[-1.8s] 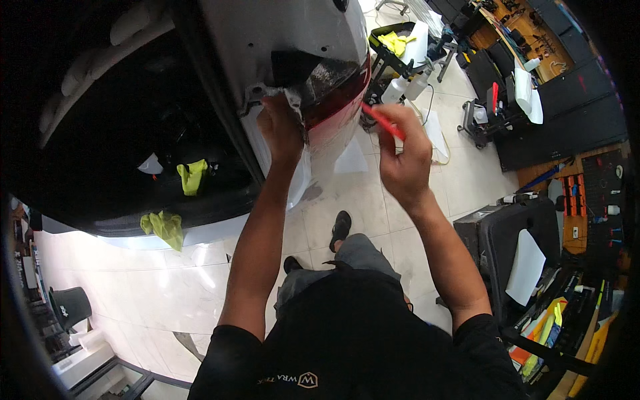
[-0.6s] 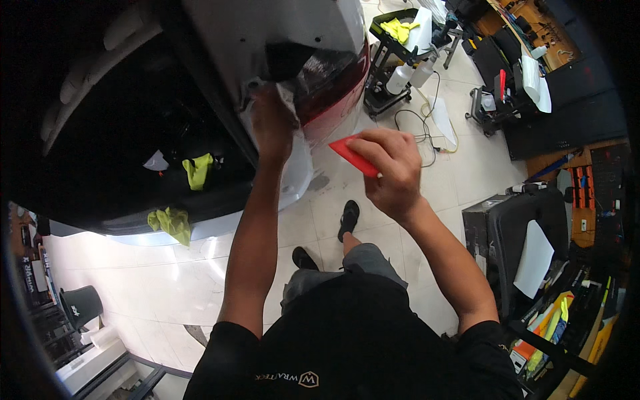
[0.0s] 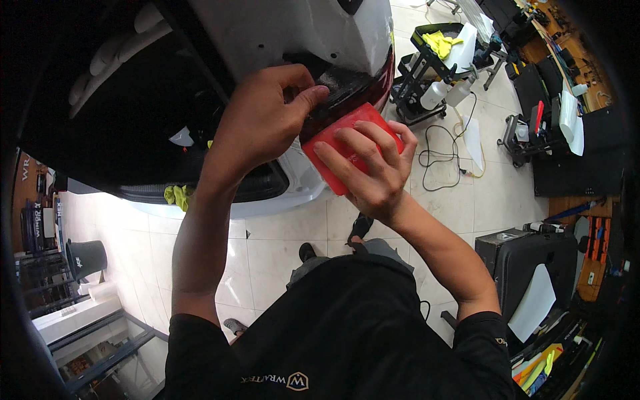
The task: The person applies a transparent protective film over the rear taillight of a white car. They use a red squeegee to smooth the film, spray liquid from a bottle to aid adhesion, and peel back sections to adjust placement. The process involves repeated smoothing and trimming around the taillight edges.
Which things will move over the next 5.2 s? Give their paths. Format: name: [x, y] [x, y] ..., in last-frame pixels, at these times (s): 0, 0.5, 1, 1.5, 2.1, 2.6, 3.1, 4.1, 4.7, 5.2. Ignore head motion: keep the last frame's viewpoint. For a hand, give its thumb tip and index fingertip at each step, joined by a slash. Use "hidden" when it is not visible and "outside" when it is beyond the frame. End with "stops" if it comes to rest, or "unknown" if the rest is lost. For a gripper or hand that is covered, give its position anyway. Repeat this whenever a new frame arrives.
red squeegee: [352, 147] [342, 138] [371, 149] [384, 148] [384, 103] [407, 95] [400, 91] [405, 53] [419, 57] [414, 45]
transparent protective film: [340, 92] [343, 95] [341, 101] [352, 103] [355, 119] [360, 112] [361, 112] [373, 100] [371, 98] [367, 95]
left hand: [325, 94]/[312, 101] [320, 84]/[305, 91] [330, 91]/[306, 94] [330, 86]/[306, 101] [337, 79]/[310, 96] [322, 84]/[299, 99] [314, 87]/[296, 101] [314, 76]/[299, 99] [310, 73]/[296, 97] [303, 72]/[290, 100]
right hand: [329, 167]/[319, 150] [319, 153]/[310, 138] [337, 165]/[339, 148] [357, 164]/[356, 144] [365, 123]/[366, 103] [389, 113]/[394, 95] [396, 97]/[397, 76] [394, 63]/[399, 49] [417, 69]/[419, 52] [414, 48]/[409, 41]

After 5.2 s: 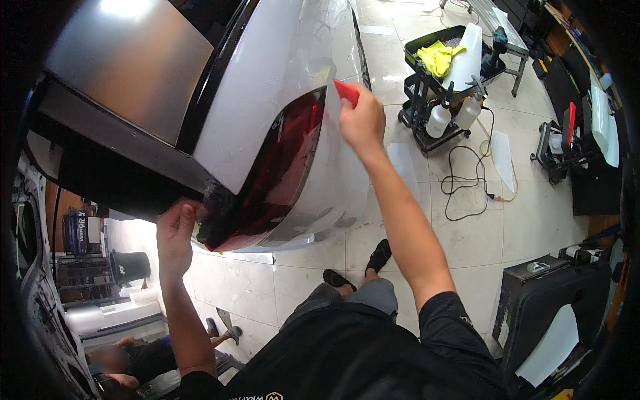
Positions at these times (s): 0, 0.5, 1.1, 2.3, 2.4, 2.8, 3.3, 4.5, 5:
red squeegee: [347, 93] [337, 107] [302, 213] [233, 278] [252, 254] [241, 267] [232, 255] [233, 260] [244, 260]
transparent protective film: [275, 185] [267, 198] [217, 236] [196, 247] [196, 247] [194, 246] [195, 252] [195, 247] [202, 248]
left hand: [188, 204]/[201, 212] [183, 213]/[202, 217] [182, 226]/[205, 211] [183, 249]/[200, 234] [200, 260]/[212, 250] [219, 251]/[219, 218] [223, 246]/[228, 233] [222, 237]/[227, 236] [223, 238]/[229, 230]
right hand: [346, 98]/[342, 89] [336, 111]/[333, 103] [297, 193]/[307, 182] [224, 270]/[231, 263] [241, 247]/[249, 239] [232, 261]/[238, 254] [231, 255]/[227, 250] [241, 260]/[226, 257] [251, 259]/[236, 258]

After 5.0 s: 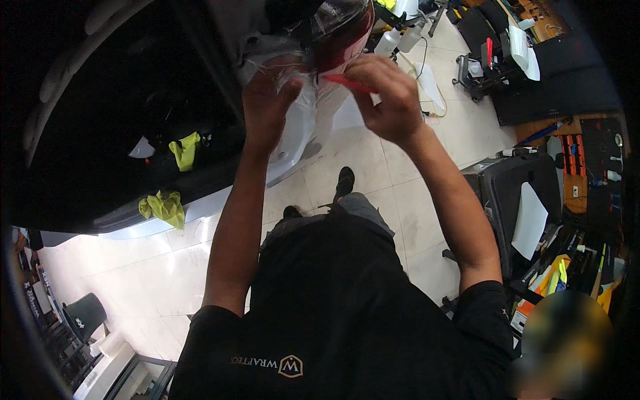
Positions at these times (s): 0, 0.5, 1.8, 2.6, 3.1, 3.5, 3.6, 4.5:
red squeegee: [350, 83] [326, 100] [396, 55] [381, 83] hidden hidden hidden [341, 98]
transparent protective film: [312, 55] [307, 62] [311, 69] [313, 51] [315, 42] [312, 38] [313, 36] [299, 56]
left hand: [298, 77]/[301, 71] [303, 96]/[305, 91] [315, 122]/[295, 114] [317, 106]/[306, 99] [313, 107]/[313, 97] [310, 107]/[314, 100] [310, 106]/[312, 101] [313, 107]/[280, 108]
right hand: [353, 85]/[347, 76] [337, 106]/[330, 101] [388, 56]/[391, 46] [361, 76]/[360, 69] [335, 101]/[327, 97] [335, 105]/[328, 98] [334, 108]/[328, 101] [350, 104]/[348, 95]

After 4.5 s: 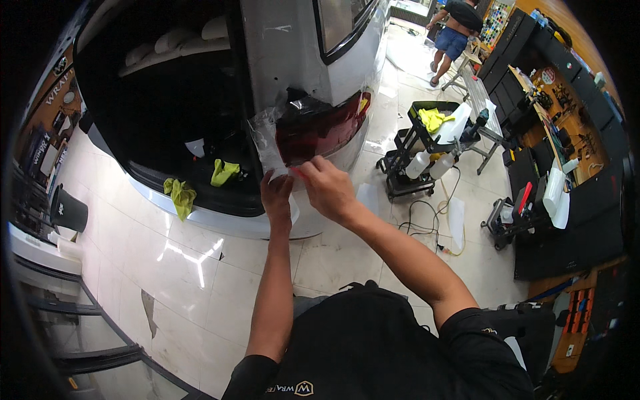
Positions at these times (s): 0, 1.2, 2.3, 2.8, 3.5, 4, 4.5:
red squeegee: [297, 172] [301, 275] [445, 207] stops
white spray bottle with black trigger: [418, 164] [418, 164] [418, 164] [424, 159] [433, 216] [416, 254] [453, 204]
transparent protective film: [305, 138] [309, 151] stops
left hand: [292, 177]/[276, 169] [236, 235]/[224, 228] [213, 233]/[204, 228] [223, 265]/[215, 260] [200, 174]/[198, 163] [203, 175]/[203, 167] [203, 183]/[207, 181]
right hand: [304, 180]/[303, 172] [312, 248]/[285, 221] [425, 145]/[423, 141] [428, 146]/[433, 148] [456, 190]/[460, 167] [433, 237]/[421, 207] [464, 176]/[459, 153]

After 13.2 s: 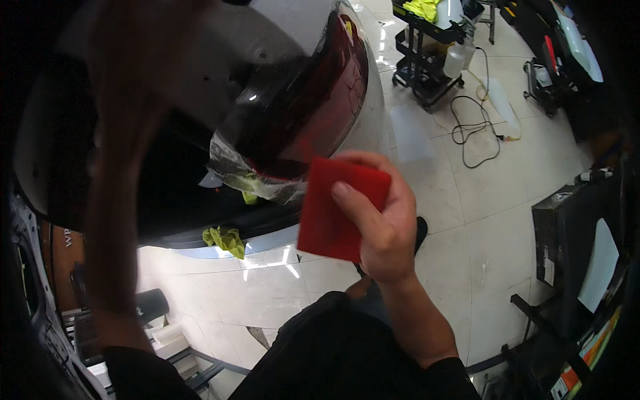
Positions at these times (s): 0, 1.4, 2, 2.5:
red squeegee: [342, 210] [317, 152] [301, 163] [297, 140]
transparent protective film: [295, 115] [269, 113] [257, 115] [262, 102]
left hand: [237, 4]/outside [245, 151]/[234, 124] [229, 140]/[231, 146] [240, 113]/[240, 120]
right hand: [339, 184]/[338, 161] [317, 124]/[334, 139] [307, 126]/[326, 141] [305, 104]/[319, 113]

